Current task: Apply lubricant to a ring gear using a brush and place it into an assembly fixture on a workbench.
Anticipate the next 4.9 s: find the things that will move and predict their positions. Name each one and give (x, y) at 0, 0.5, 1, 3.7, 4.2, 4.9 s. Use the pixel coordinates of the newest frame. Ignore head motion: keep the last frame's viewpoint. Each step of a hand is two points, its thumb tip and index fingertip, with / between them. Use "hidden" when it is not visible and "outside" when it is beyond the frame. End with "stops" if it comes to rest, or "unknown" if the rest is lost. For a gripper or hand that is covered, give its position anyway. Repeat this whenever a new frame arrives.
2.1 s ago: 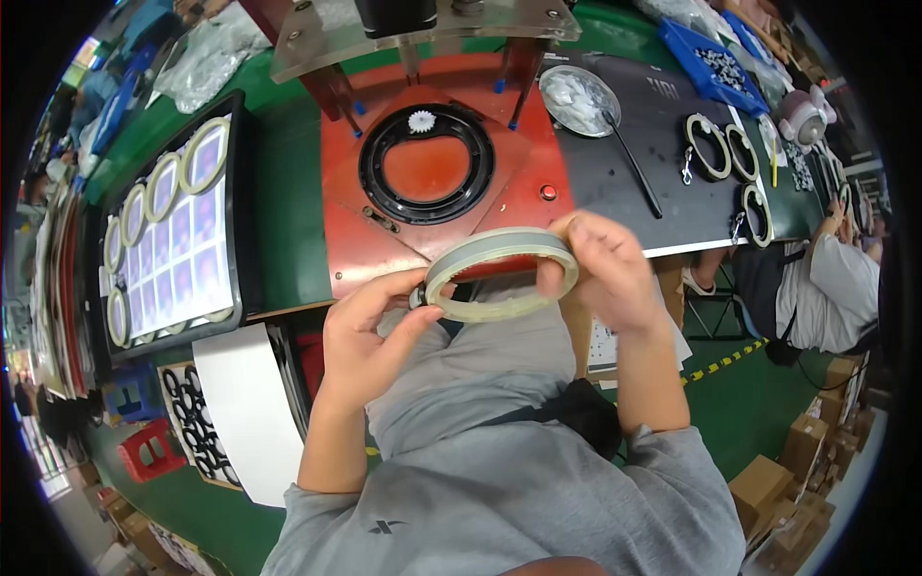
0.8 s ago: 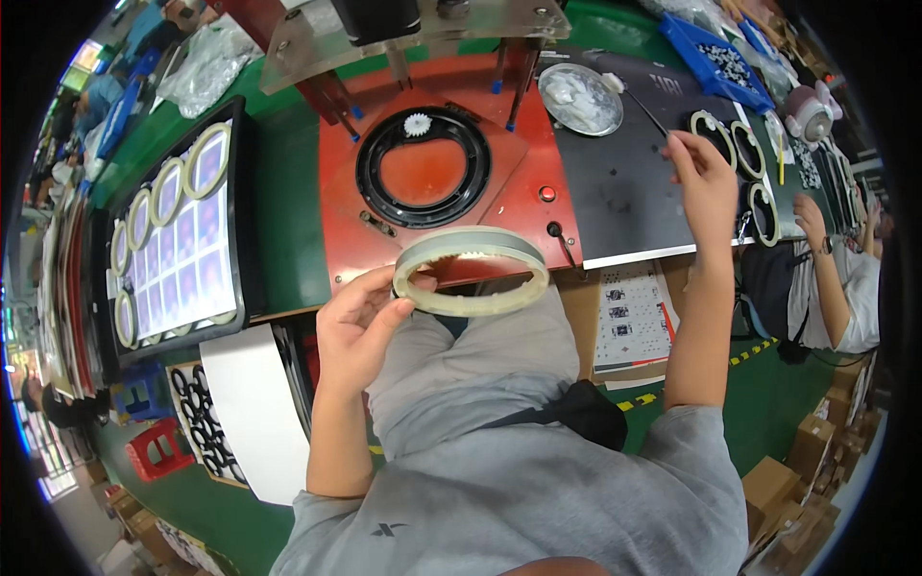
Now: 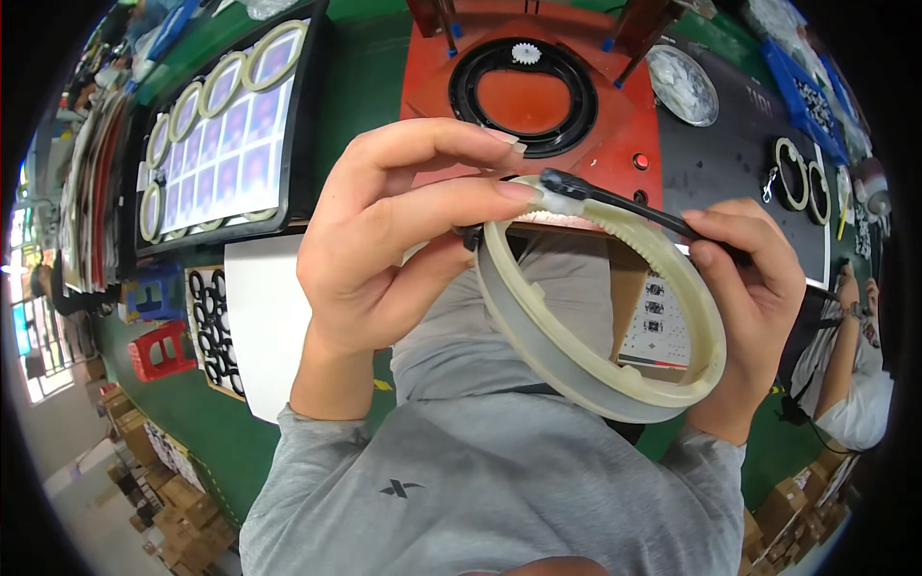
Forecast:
cream ring gear with grey strap and clasp: (599, 300) (576, 302) (561, 313) (550, 64) (536, 72) (532, 74)
black lubricant brush: (641, 213) (668, 270) (661, 341) (717, 159) stops
left hand: (493, 239)/(501, 191) (456, 253)/(485, 225) (495, 307)/(531, 292) (580, 106)/(537, 63) (564, 115)/(534, 77) (414, 119)/(406, 92)
right hand: (691, 245)/(690, 216) (738, 298)/(728, 268) (729, 319)/(712, 312) unknown

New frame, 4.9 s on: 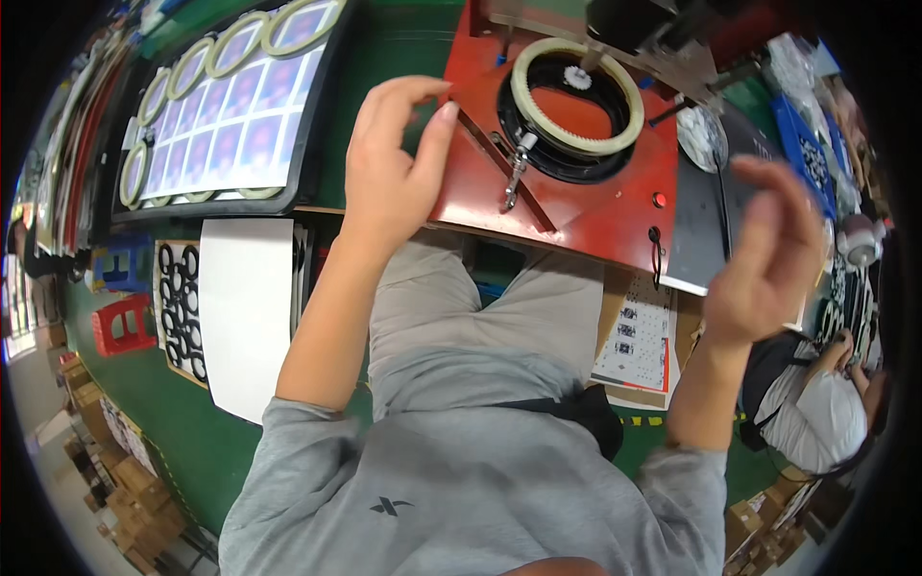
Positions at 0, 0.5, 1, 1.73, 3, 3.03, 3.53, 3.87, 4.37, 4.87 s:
cream ring gear with grey strap and clasp: (576, 98) (576, 98) (576, 98) (577, 96) (579, 97) (576, 96) (571, 106) (562, 108) (576, 106) (563, 112)
left hand: (452, 116)/(448, 87) (428, 134)/(425, 121) (432, 130)/(431, 120) (558, 154)/(566, 142) (514, 170)/(536, 147) (517, 166)/(537, 144) (501, 174)/(524, 144) (512, 164)/(519, 133) (530, 100)/(533, 75) (524, 99)/(535, 79)
right hand: (744, 190)/(757, 158) (646, 246)/(665, 197) (670, 207)/(676, 177) (606, 153)/(600, 133) (601, 151)/(592, 127) (602, 151)/(593, 127) (586, 172)/(579, 144) (571, 168)/(565, 146) (571, 168)/(564, 144) (589, 120)/(611, 77)

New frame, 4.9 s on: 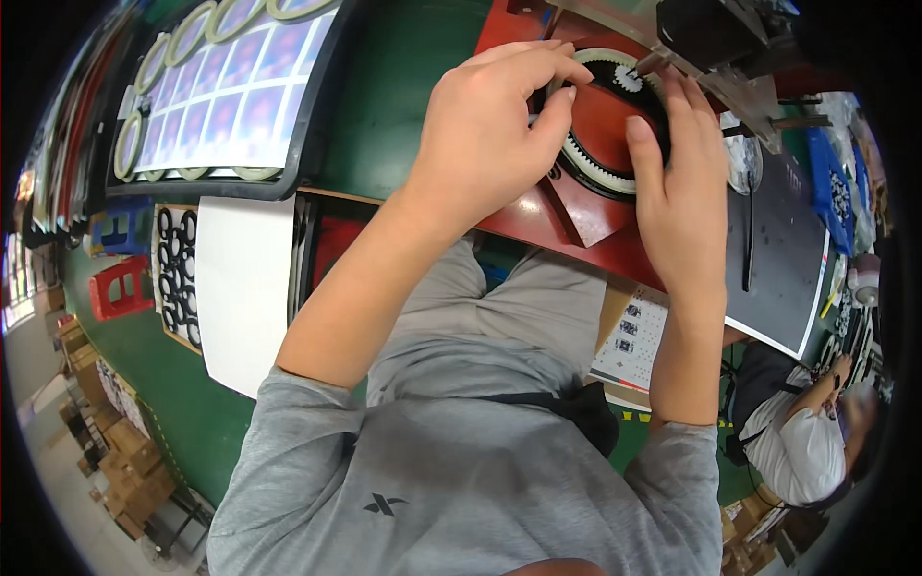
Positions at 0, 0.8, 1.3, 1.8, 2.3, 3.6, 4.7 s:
cream ring gear with grey strap and clasp: (611, 121) (611, 120) (600, 114) (608, 114) (715, 257) (803, 294) (803, 294)
black ring housing with white pinion: (608, 127) (608, 127) (608, 127) (612, 126) (718, 258) (799, 294) (799, 294)
white cardboard sheet: (245, 291) (245, 291) (245, 291) (245, 291) (245, 291) (197, 315) (661, 430)
press head with black motor and clear plate: (703, 32) (703, 32) (737, 14) hidden hidden hidden hidden
left hand: (563, 92)/(578, 71) (557, 93)/(565, 59) (551, 88)/(542, 51) (592, 109)/(558, 92) (600, 342)/(615, 293) (152, 360)/(152, 348) (228, 48)/(206, 30)

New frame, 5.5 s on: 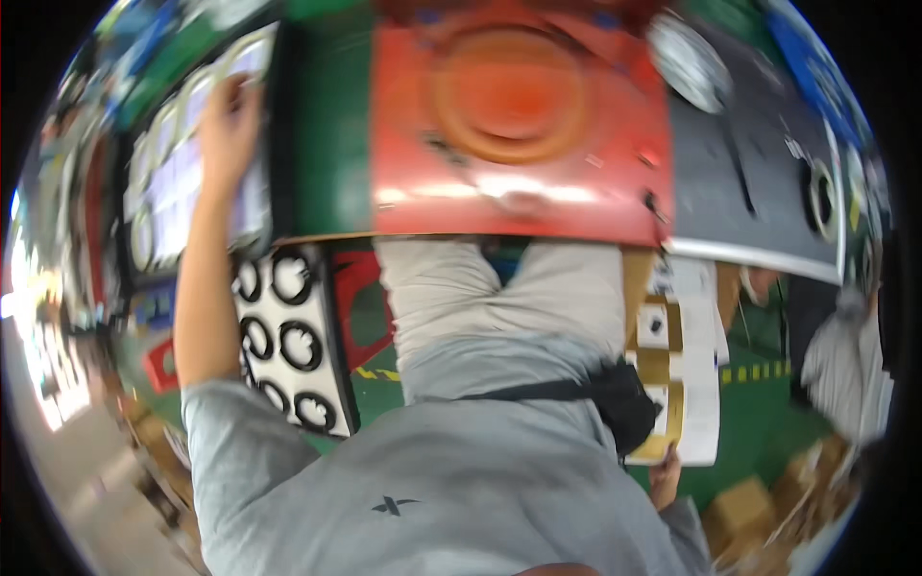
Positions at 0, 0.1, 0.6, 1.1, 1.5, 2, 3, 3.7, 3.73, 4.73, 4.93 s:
white cardboard sheet: (677, 367) (676, 347) (629, 344) stops
cream ring gear with grey strap and clasp: (248, 60) (245, 70) (221, 98) (252, 119) (238, 137) (238, 137) (238, 137) (228, 147) (227, 149) (392, 338) (410, 320)
black ring housing with white pinion: (292, 276) (292, 276) (292, 276) (292, 276) (292, 276) (308, 301) (513, 94) (504, 96) stops
left hand: (252, 94)/(243, 83) (266, 88)/(254, 88) (250, 86)/(228, 113) (267, 131)/(253, 145) (249, 281)/(243, 275) (308, 304)/(305, 287) (367, 86)/(362, 56) (268, 139)/(253, 138) (268, 142)/(254, 142) (372, 283)/(385, 324) (371, 265)/(395, 297)
right hand: (675, 436)/(661, 429) (681, 413)/(667, 408) (695, 297)/(688, 304) (537, 316)/(539, 314) (504, 323)/(507, 319) (491, 330)/(490, 325) (539, 173)/(530, 125) (478, 338)/(461, 325) (476, 341)/(459, 328) (406, 388)/(398, 356) (414, 374)/(418, 359)

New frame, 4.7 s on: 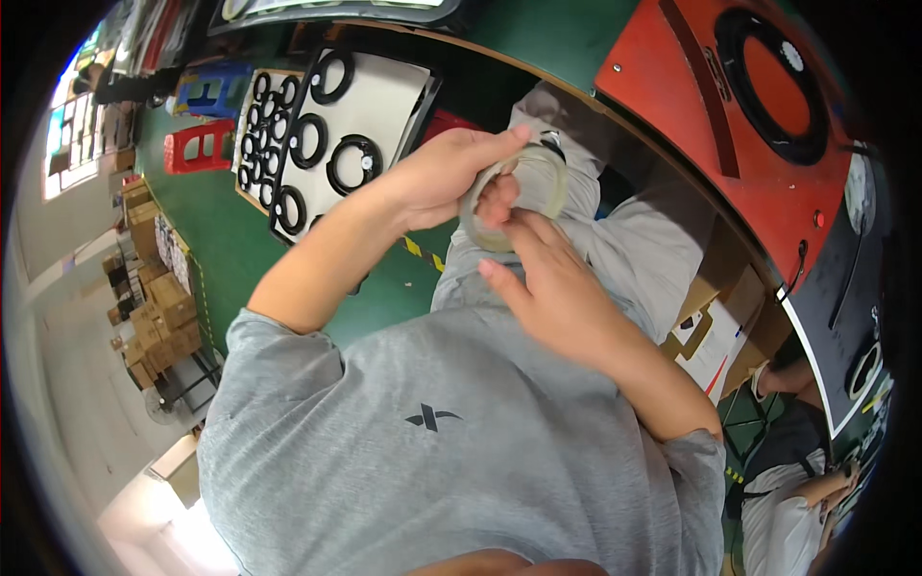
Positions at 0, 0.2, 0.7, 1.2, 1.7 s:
cream ring gear with grey strap and clasp: (513, 197) (542, 192) (633, 229) (681, 226) (720, 213)
left hand: (523, 131)/(506, 180) (527, 114)/(530, 161) (559, 170)/(591, 180) (572, 165)/(608, 149) (622, 181)/(653, 162)
right hand: (490, 260)/(496, 221) (509, 250)/(513, 238) (687, 266)/(657, 306) (774, 265)/(708, 319) (806, 243)/(767, 297)

